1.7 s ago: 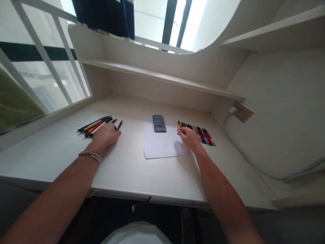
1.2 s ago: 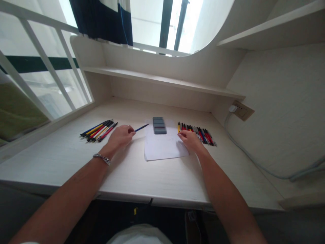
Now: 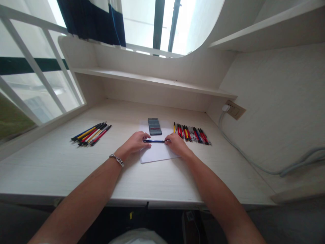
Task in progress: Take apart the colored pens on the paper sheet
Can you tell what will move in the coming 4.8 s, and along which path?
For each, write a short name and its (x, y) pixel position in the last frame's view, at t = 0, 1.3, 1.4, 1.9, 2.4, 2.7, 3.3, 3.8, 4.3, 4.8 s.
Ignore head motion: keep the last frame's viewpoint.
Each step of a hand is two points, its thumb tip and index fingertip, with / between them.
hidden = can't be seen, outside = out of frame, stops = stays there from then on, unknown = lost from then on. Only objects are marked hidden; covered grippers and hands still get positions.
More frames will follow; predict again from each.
left hand: (151, 145)/(151, 138) (154, 140)/(154, 140) (154, 140)/(154, 141) (154, 140)/(153, 145) (154, 139)/(154, 138) (155, 139)/(155, 140) (154, 139)/(154, 142) (154, 140)/(154, 142) (154, 140)/(155, 141) (149, 143)/(158, 140)
right hand: (166, 141)/(164, 141) (163, 138)/(163, 144) (163, 138)/(164, 144) (163, 139)/(162, 143) (163, 134)/(163, 136) (163, 136)/(165, 141) (163, 138)/(163, 140) (163, 137)/(164, 142) (163, 136)/(163, 142) (165, 140)/(164, 138)

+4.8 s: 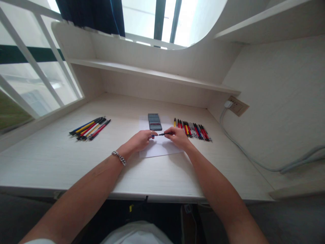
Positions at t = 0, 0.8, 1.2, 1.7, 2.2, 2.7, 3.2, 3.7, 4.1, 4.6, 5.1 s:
blue retractable pen (barrel): (153, 136) (149, 134) (148, 135) (148, 135) (149, 134) (147, 132) (149, 132) (151, 135) (159, 135) (153, 132) (156, 136)
left hand: (149, 139)/(158, 136) (151, 135)/(153, 135) (151, 136)/(154, 136) (150, 135)/(152, 136) (151, 135)/(153, 134) (149, 133)/(151, 132) (150, 134)/(154, 133) (151, 138)/(150, 139) (161, 139)/(159, 138) (153, 134)/(156, 132) (158, 139)/(159, 136)

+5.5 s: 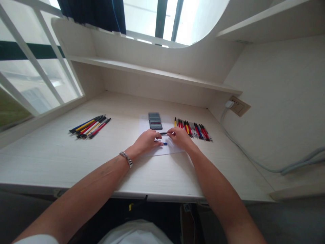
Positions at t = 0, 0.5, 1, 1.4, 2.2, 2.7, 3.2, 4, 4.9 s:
blue retractable pen (barrel): (161, 144) (157, 143) (157, 143) (157, 132) (155, 131) (158, 134) (155, 129) (152, 127) (155, 134)
thin pen ink refill: (165, 136) (165, 136) (165, 136) (165, 136) (165, 136) (164, 136) (163, 136) (168, 127) (162, 131)
left hand: (163, 143)/(162, 140) (140, 126)/(143, 125) (151, 127)/(152, 127) (159, 136)/(159, 137) (155, 133)/(159, 131) (155, 137)/(161, 134) (156, 133)/(158, 132) (152, 130)/(156, 127) (155, 136)/(160, 133)
right hand: (168, 134)/(166, 135) (174, 136)/(171, 134) (165, 144)/(165, 144) (163, 132)/(162, 131) (166, 129)/(165, 130) (164, 133)/(162, 134) (166, 131)/(165, 132) (173, 128)/(170, 128) (166, 131)/(163, 132)

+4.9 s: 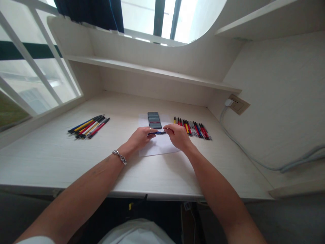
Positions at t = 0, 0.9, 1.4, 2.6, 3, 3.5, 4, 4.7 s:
blue retractable pen (barrel): (155, 133) (152, 130) (150, 131) (150, 130) (150, 129) (149, 129) (150, 130) (159, 132)
black pen grip tip: (162, 133) (160, 131) (172, 126) (164, 130) (166, 127) (170, 124) (169, 126) (166, 130)
left hand: (155, 135)/(159, 132) (152, 132)/(155, 130) (152, 133)/(155, 131) (152, 132)/(155, 130) (151, 132)/(154, 131) (149, 132)/(153, 130) (151, 133)/(154, 131) (154, 136)/(157, 138)
right hand: (166, 130)/(163, 131) (164, 134)/(163, 135) (172, 126)/(169, 127) (163, 131)/(163, 130) (168, 128)/(165, 128) (176, 125)/(172, 124) (174, 126)/(170, 125) (167, 130)/(164, 130)

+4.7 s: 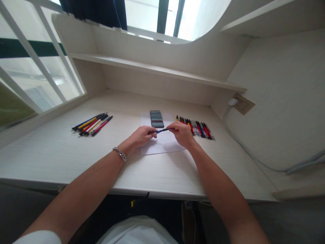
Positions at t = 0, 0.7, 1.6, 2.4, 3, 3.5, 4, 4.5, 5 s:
blue retractable pen (barrel): (160, 131) (161, 131) (161, 132) (158, 132) (158, 133) (185, 122) (192, 120) (190, 120) (171, 129)
left hand: (156, 134)/(158, 136) (157, 133)/(158, 135) (157, 134)/(157, 138) (157, 134)/(158, 131) (160, 136)/(163, 132) (157, 130)/(156, 126) (156, 130)/(155, 127) (147, 129)/(153, 126) (142, 142)/(149, 132)
right hand: (169, 129)/(166, 129) (168, 132)/(166, 129) (167, 131)/(166, 131) (165, 128)/(169, 139) (161, 137)/(157, 125) (192, 110)/(183, 124) (202, 107)/(191, 124) (200, 108)/(188, 123) (173, 117)/(165, 129)

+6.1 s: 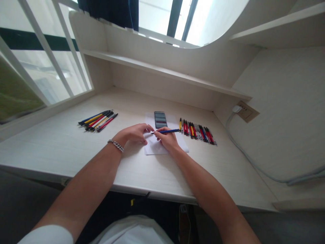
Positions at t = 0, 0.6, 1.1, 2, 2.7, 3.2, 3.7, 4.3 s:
blue retractable pen (barrel): (168, 131) (217, 129) hidden (171, 131) (221, 134) (218, 138) (218, 135) (218, 135)
right hand: (155, 131)/(157, 133) (210, 114)/(195, 123) (202, 114)/(187, 129) (172, 138)/(168, 136) (219, 140)/(218, 139) (217, 142)/(216, 140) (207, 129)/(206, 128) (187, 132)/(184, 132)

